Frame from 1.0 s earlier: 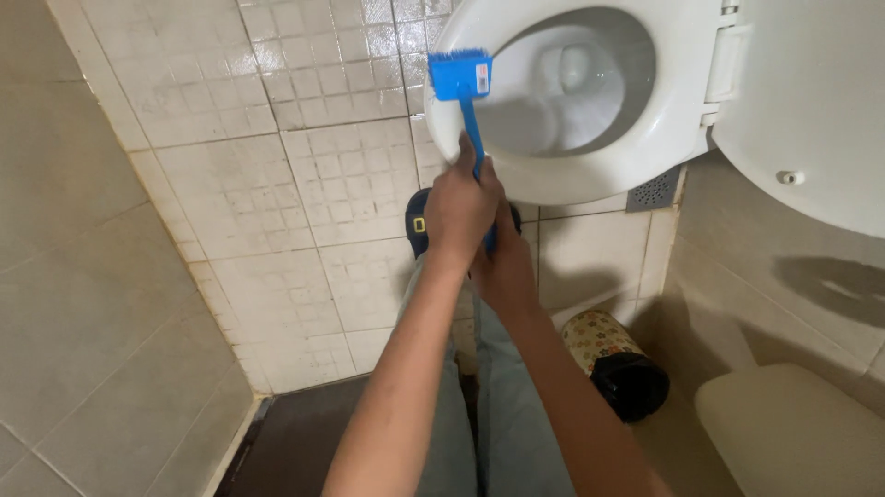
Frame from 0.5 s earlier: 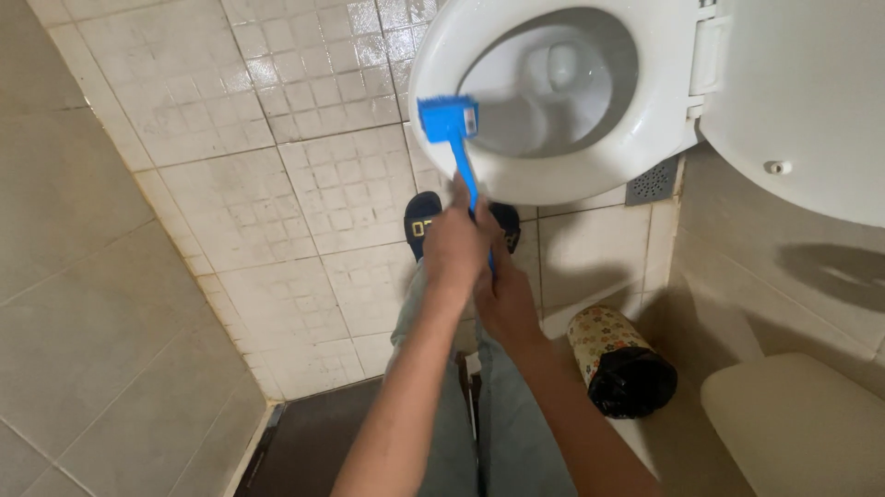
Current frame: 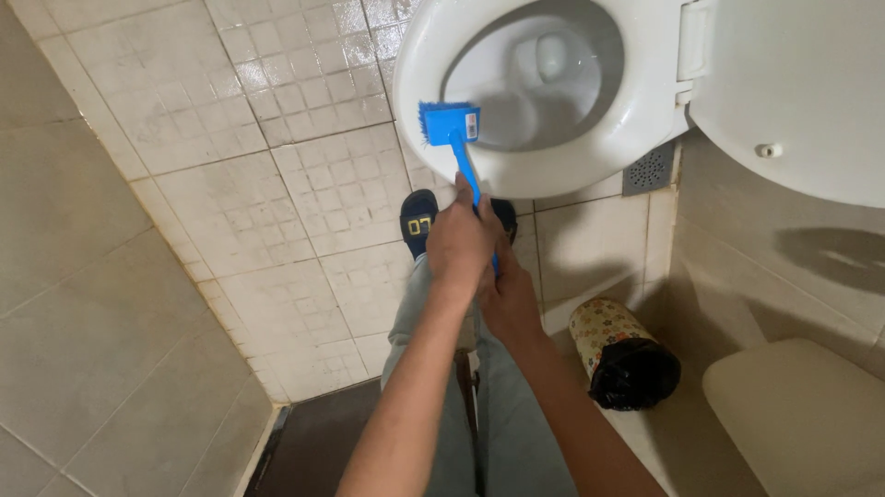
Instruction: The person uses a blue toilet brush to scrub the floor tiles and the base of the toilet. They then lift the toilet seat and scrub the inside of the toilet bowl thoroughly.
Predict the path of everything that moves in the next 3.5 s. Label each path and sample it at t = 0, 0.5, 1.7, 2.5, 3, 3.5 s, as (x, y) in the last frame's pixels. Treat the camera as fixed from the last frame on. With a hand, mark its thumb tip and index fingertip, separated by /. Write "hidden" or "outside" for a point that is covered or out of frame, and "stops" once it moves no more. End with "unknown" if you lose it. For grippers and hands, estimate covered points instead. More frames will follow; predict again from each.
blue toilet brush: (463, 160) (482, 195) (596, 172) (494, 149) (507, 163) (502, 153)
left hand: (486, 200)/(459, 177) (500, 234)/(477, 210) (597, 208)/(577, 179) (505, 167)/(486, 156) (518, 198)/(498, 173) (503, 193)/(493, 168)
right hand: (480, 258)/(496, 218) (497, 290)/(511, 248) (585, 263)/(613, 228) (501, 213)/(512, 171) (513, 242)/(527, 199) (497, 258)/(510, 212)

